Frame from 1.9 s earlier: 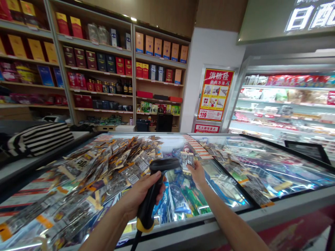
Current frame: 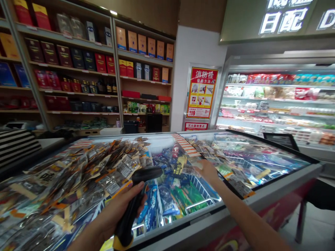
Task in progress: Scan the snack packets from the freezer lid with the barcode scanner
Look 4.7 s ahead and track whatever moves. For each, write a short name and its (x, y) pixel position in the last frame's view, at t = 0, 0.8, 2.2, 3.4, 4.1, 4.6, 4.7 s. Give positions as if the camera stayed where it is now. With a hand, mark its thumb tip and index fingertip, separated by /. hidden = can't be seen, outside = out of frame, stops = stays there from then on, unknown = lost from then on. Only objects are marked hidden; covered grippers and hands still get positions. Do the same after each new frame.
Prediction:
black and yellow barcode scanner: (134, 200) (138, 198) (129, 198) (125, 202) (124, 199) (104, 200) (95, 201)
clear snack packet with tan edges: (195, 164) (173, 160) (174, 162) (178, 161) (176, 163) (170, 165) (162, 167)
left hand: (145, 182)/(146, 192) (146, 180)/(150, 189) (140, 183)/(142, 192) (135, 184)/(139, 193) (134, 181)/(137, 190) (116, 183)/(117, 195) (109, 183)/(110, 194)
right hand: (194, 168)/(196, 166) (175, 165)/(176, 163) (176, 166)/(178, 163) (179, 166)/(181, 162) (179, 167)/(179, 163) (172, 165)/(173, 160) (165, 163)/(165, 159)

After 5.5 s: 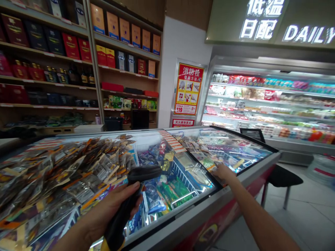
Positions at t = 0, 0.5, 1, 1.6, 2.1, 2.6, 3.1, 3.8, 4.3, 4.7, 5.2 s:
black and yellow barcode scanner: (129, 201) (132, 199) (112, 205) (96, 215) (112, 197) (124, 184) (116, 194) (102, 210) (103, 209) (103, 206) (78, 209)
clear snack packet with orange edges: (218, 175) (198, 156) (161, 159) (151, 160) (126, 161) hidden hidden hidden hidden hidden hidden
clear snack packet with tan edges: hidden hidden hidden hidden hidden (191, 150) (185, 153) (159, 166) (158, 163) (159, 164) (144, 162)
left hand: (141, 185)/(142, 192) (142, 181)/(143, 190) (124, 185)/(128, 194) (113, 194)/(114, 203) unknown
right hand: (213, 167)/(218, 168) (195, 157)/(196, 153) (170, 163)/(171, 158) (167, 159)/(167, 156) (135, 156)/(138, 155) (190, 149)/(194, 151) (192, 149)/(191, 145) (162, 165)/(166, 163) (163, 163)/(165, 156) (164, 162)/(166, 157) unknown

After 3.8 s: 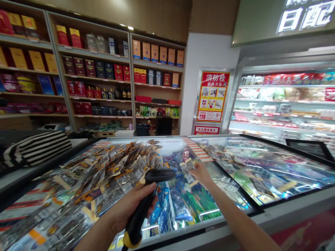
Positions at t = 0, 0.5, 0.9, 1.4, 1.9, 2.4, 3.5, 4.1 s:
black and yellow barcode scanner: (147, 199) (148, 199) (147, 197) (132, 194) (137, 188) (159, 176) (140, 196) (145, 197)
clear snack packet with tan edges: (189, 171) (189, 168) (189, 169) (175, 165) (163, 161) hidden hidden hidden
clear snack packet with tan edges: hidden hidden hidden hidden hidden (211, 170) (187, 170) (189, 165)
left hand: (156, 184)/(156, 193) (158, 181)/(159, 192) (156, 181)/(158, 189) (142, 179)/(142, 189) (145, 180)/(145, 187) (165, 170)/(166, 180) (151, 178)/(152, 189) (155, 180)/(156, 192)
right hand: (189, 171)/(193, 170) (190, 169)/(191, 162) (190, 169)/(193, 163) unknown

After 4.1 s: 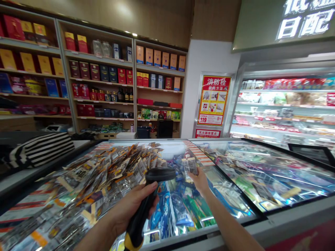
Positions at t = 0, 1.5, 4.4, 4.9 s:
black and yellow barcode scanner: (147, 200) (145, 191) hidden hidden
left hand: (157, 183)/(158, 195) (155, 176)/(158, 186) unknown
right hand: (189, 171)/(191, 170) (188, 175)/(189, 171) (237, 162)/(236, 159) (235, 171)/(238, 166)

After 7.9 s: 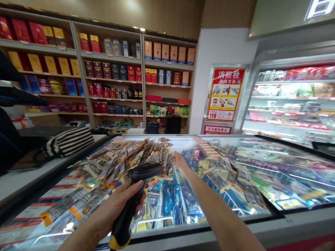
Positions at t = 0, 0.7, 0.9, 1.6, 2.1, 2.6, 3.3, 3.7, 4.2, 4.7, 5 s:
black and yellow barcode scanner: (133, 198) (156, 198) (153, 200) (154, 198) (161, 194) (143, 192) (156, 193) (150, 195) (148, 198) (155, 197) (156, 196)
clear snack packet with tan edges: hidden (212, 179) (204, 180) (200, 171) (197, 164) (182, 160) hidden hidden hidden hidden hidden
clear snack packet with tan edges: hidden hidden hidden hidden hidden hidden (206, 172) (200, 180) (195, 167) (191, 166) (191, 166)
left hand: (144, 181)/(143, 194) (166, 182)/(165, 192) (163, 185)/(163, 192) (164, 181)/(164, 192) (169, 179)/(171, 188) (152, 176)/(154, 185) (167, 178)/(166, 189) (159, 178)/(160, 189) (158, 180)/(159, 191) (164, 180)/(165, 189) (165, 178)/(166, 188)

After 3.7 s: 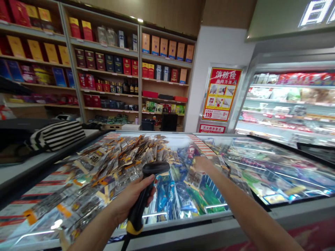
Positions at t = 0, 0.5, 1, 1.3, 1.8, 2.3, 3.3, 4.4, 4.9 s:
black and yellow barcode scanner: (145, 192) (143, 195) (151, 193) (151, 193) (140, 192) (148, 194) (149, 194) (152, 196) (142, 193)
clear snack packet with tan edges: (194, 177) (190, 164) (186, 163) (186, 163) (174, 157) hidden hidden hidden hidden
clear snack packet with orange edges: hidden hidden hidden hidden hidden (213, 164) (193, 168) (190, 165) (184, 157)
left hand: (154, 175)/(156, 185) (154, 176)/(154, 188) (159, 176)/(160, 186) (161, 175)/(162, 184) (149, 176)/(150, 185) (157, 176)/(157, 185) (160, 177)/(159, 188) (162, 178)/(164, 188) (152, 174)/(151, 186)
right hand: (195, 164)/(194, 163) (192, 169)/(194, 167) (188, 167)/(187, 163) (188, 167)/(187, 163) (180, 154)/(181, 154) (210, 162)/(213, 161) (197, 168)/(187, 162) (192, 164)/(192, 160) (188, 152)/(189, 151)

